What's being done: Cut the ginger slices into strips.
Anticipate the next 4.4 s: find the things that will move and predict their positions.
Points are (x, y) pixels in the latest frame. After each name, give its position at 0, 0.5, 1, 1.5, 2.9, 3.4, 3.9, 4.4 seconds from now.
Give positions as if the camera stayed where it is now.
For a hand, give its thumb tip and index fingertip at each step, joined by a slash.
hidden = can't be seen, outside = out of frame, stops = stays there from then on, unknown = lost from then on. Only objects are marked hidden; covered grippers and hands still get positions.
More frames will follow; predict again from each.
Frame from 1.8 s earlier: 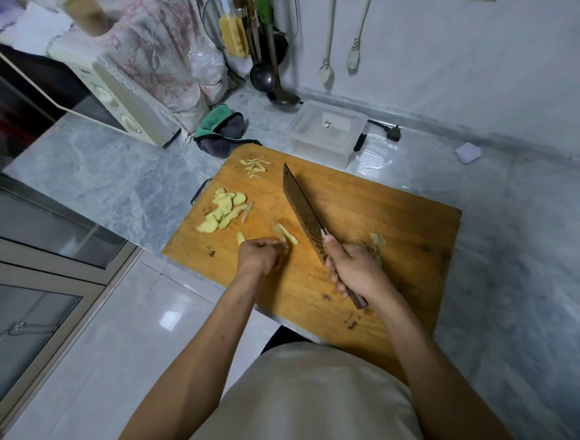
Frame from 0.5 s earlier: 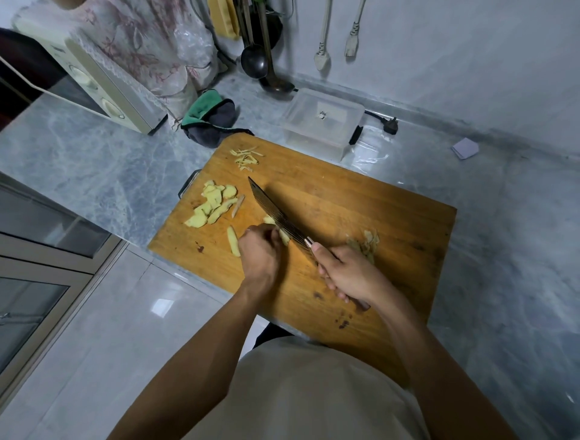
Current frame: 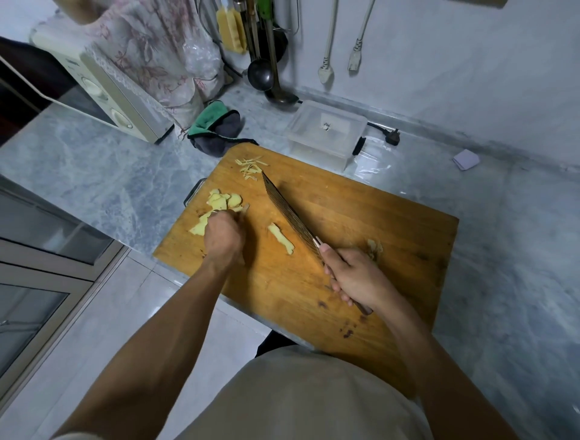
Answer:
patterned cleaver knife: (300, 224) (307, 226) (298, 228) (292, 234) (289, 228) (275, 234) (274, 233) (272, 230)
left hand: (234, 221)/(236, 220) (249, 223)/(249, 213) (246, 221)/(246, 222) (275, 242)/(282, 244) (285, 252)/(284, 239) (283, 251)/(284, 245) stops
right hand: (321, 243)/(327, 273) (326, 246)/(329, 277) (319, 248)/(325, 277) (316, 254)/(324, 284) (317, 242)/(326, 279) (303, 253)/(316, 281) (300, 253)/(313, 277) (298, 251)/(310, 274)

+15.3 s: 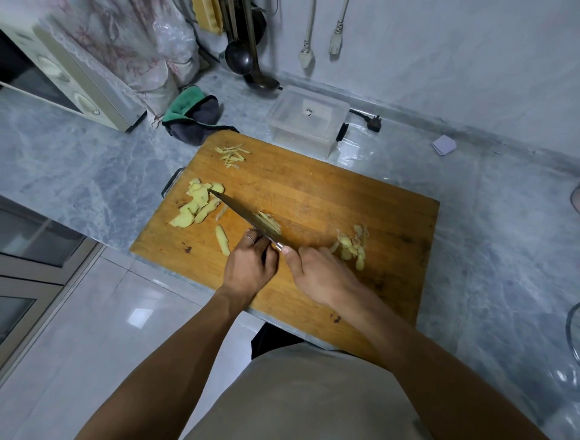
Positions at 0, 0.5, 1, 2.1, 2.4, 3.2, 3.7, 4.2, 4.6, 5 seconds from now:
patterned cleaver knife: (256, 222) (258, 225) (257, 225) (258, 226) (259, 225) (258, 224) (259, 229) (263, 224) stops
right hand: (283, 244)/(297, 268) (285, 247)/(301, 273) (287, 248)/(302, 274) (285, 248)/(301, 274) (287, 245)/(301, 273) (285, 245)/(300, 275) (285, 252)/(294, 277) (290, 243)/(303, 281) (294, 248)/(307, 286) (291, 246)/(301, 283)

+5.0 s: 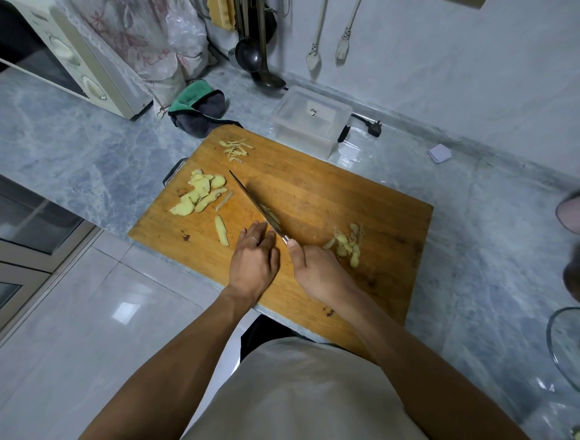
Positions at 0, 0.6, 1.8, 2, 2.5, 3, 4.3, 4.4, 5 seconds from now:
patterned cleaver knife: (266, 214) (267, 219) (265, 219) (266, 221) (266, 221) (274, 232) (274, 248) (279, 242) (305, 177)
left hand: (270, 246)/(270, 239) (271, 249)/(272, 241) (270, 247)/(271, 243) (270, 247)/(272, 240) (270, 247)/(272, 239) (221, 223)/(225, 215) (255, 179)/(259, 178) (248, 167)/(252, 164) (258, 198)/(268, 196)
right hand: (290, 238)/(298, 273) (293, 242)/(302, 277) (291, 241)/(302, 277) (291, 243)/(301, 277) (291, 242)/(295, 275) (302, 252)/(324, 267) (298, 267)/(322, 265) (306, 262)/(332, 268) (328, 187)/(319, 227)

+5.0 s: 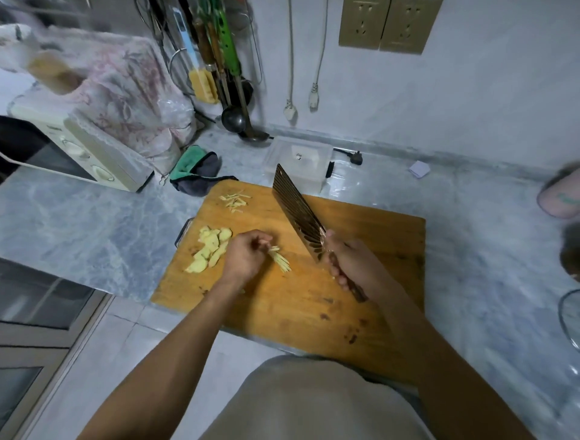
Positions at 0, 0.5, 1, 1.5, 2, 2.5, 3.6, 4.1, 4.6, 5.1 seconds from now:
patterned cleaver knife: (304, 222) (309, 223) (293, 204) (297, 217) (290, 214) (306, 228) (296, 233) (296, 220) (291, 220) (281, 234)
long ginger slices: (279, 259) (282, 264) (247, 204) (239, 200) stops
left hand: (265, 245)/(274, 241) (277, 259)/(284, 255) (239, 208)/(245, 206) (233, 211)/(239, 211) (233, 214)/(240, 201) (287, 275)/(291, 265) (258, 273)/(254, 260) (236, 214)/(246, 215) (237, 211)/(239, 213) (225, 262)/(227, 255)
right hand: (326, 228)/(325, 264) (329, 233)/(327, 269) (315, 214)/(314, 247) (318, 225)/(318, 258) (311, 223)/(311, 254) (327, 239)/(326, 273) (317, 244)/(317, 278) (317, 228)/(318, 263) (311, 231)/(312, 263) (300, 245)/(304, 277)

